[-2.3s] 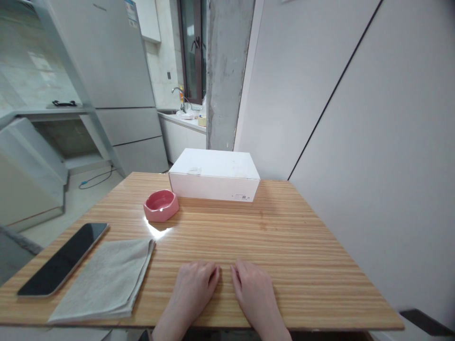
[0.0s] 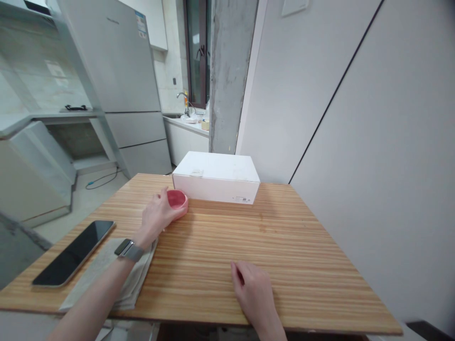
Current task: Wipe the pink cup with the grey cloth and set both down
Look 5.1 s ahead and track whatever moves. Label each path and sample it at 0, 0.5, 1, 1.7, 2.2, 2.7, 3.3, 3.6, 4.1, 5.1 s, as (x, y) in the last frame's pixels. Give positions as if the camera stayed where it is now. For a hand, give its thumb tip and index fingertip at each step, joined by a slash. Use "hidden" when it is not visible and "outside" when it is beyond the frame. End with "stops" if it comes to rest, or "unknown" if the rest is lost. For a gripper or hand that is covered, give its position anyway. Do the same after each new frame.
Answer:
pink cup: (175, 203) (198, 207) (220, 210) (218, 211) (218, 211) (218, 211) (218, 209) (225, 211) (225, 225) (219, 216)
grey cloth: (117, 277) (117, 277) (117, 277) (114, 279) (217, 259) (243, 273) (257, 236) (251, 229) (241, 216) (233, 216)
right hand: (236, 265)/(234, 278) (237, 263)/(235, 277) (237, 265)/(236, 279) (234, 267)/(235, 283) (248, 255)/(233, 259) (251, 256)/(238, 258) (266, 223)/(259, 221) unknown

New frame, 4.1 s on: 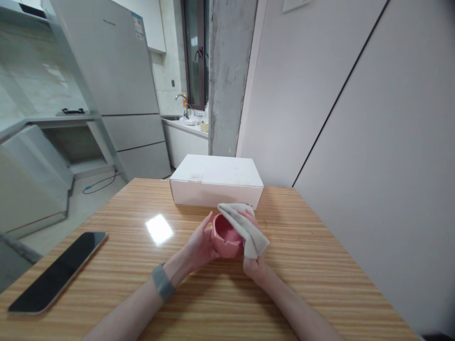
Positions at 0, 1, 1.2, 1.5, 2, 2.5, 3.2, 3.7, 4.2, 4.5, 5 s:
pink cup: (226, 237) (220, 226) (218, 231) (207, 250) (221, 234) (204, 260) (224, 232) (206, 260) (226, 235) (211, 249) (225, 232)
grey cloth: (246, 230) (237, 230) (236, 238) (226, 255) (238, 246) (224, 264) (243, 245) (229, 268) (244, 248) (231, 263) (242, 244)
left hand: (216, 214)/(233, 224) (220, 224)/(224, 216) (214, 217)/(228, 219) (219, 220)/(229, 233) (222, 232)/(228, 228) (217, 226)/(226, 237) (219, 227)/(226, 225) (215, 229)/(224, 236) (222, 237)/(230, 224) (214, 222)/(228, 235) (221, 231)/(228, 221)
right hand: (238, 239)/(233, 220) (230, 242)/(220, 221) (227, 255)/(217, 232) (220, 276)/(209, 252) (231, 259)/(221, 248) (218, 280)/(205, 260) (233, 260)/(222, 244) (220, 284)/(208, 262) (235, 263)/(226, 248) (225, 279)/(213, 256) (235, 256)/(224, 243)

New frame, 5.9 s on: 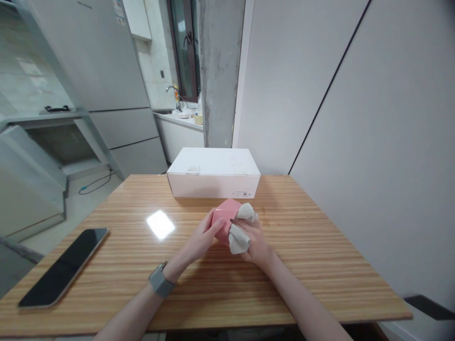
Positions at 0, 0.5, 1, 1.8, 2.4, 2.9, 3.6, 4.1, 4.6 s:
pink cup: (225, 220) (217, 235) (224, 223) (225, 224) (213, 239) (230, 220) (217, 240) (224, 228) (219, 242)
grey cloth: (241, 230) (236, 245) (242, 234) (242, 229) (233, 248) (244, 234) (236, 247) (241, 242) (238, 251)
left hand: (224, 218)/(228, 211) (218, 214)/(228, 222) (221, 219)/(230, 216) (221, 218)/(232, 219) (216, 215)/(225, 220) (223, 219)/(231, 210) (220, 217)/(228, 229) (217, 217)/(228, 219) (220, 218)/(231, 227)
right hand: (234, 243)/(225, 231) (230, 258)/(218, 242) (235, 247)/(223, 231) (237, 242)/(227, 234) (224, 262)/(215, 248) (237, 248)/(226, 231) (229, 260)/(220, 246) (234, 253)/(224, 240) (231, 259)/(223, 251)

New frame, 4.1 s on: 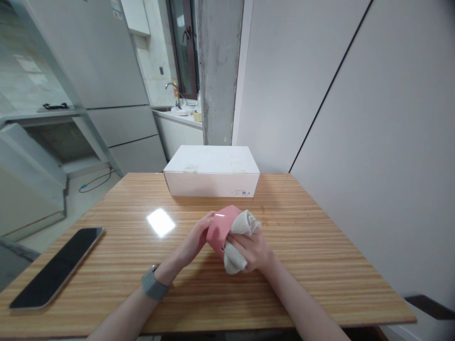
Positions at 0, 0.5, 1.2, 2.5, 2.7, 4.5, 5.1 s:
pink cup: (221, 228) (215, 243) (221, 231) (216, 236) (221, 227) hidden (226, 224)
grey cloth: (238, 242) (235, 252) (240, 244) (233, 245) (238, 239) (243, 212) (245, 210)
left hand: (214, 216)/(226, 219) (217, 218)/(228, 227) (215, 215)/(223, 213) (224, 223)/(230, 225) (226, 228)/(232, 216) unknown
right hand: (231, 255)/(221, 240) (228, 261)/(220, 252) (234, 256)/(223, 241) (227, 256)/(221, 249) (231, 251)/(222, 240) (242, 210)/(233, 205) (246, 207)/(237, 203)

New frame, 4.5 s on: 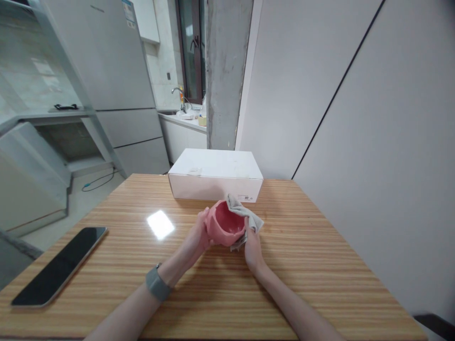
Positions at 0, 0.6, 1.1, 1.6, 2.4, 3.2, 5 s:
pink cup: hidden (228, 229) (235, 232) (228, 223) (232, 231) (238, 232) (236, 223)
grey cloth: (246, 218) (248, 216) (254, 216) (252, 217) (253, 216) (260, 216) hidden
right hand: (245, 216)/(236, 210) (249, 212)/(241, 209) (257, 211)/(247, 211) (253, 213)/(244, 205) (255, 211)/(244, 208) (264, 212)/(253, 209) unknown

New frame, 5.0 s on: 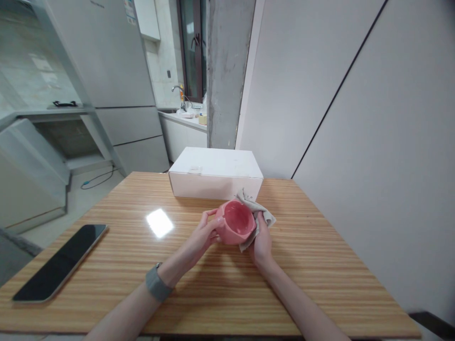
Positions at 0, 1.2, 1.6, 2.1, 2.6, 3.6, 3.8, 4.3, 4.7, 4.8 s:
pink cup: (236, 222) (229, 224) (233, 227) (220, 213) (223, 224) (217, 213) (214, 210) (246, 222) (277, 218) (280, 219)
grey cloth: hidden (252, 219) (256, 219) (245, 231) (238, 222) (241, 226) (260, 230) (297, 268) stops
left hand: (225, 219)/(221, 212) (231, 234)/(225, 206) (235, 250)/(224, 207) (228, 232)/(209, 196) (230, 242)/(223, 205) (223, 230)/(216, 198) (221, 224)/(204, 194) (241, 221)/(243, 212) (285, 237)/(267, 201) (290, 238)/(272, 202)

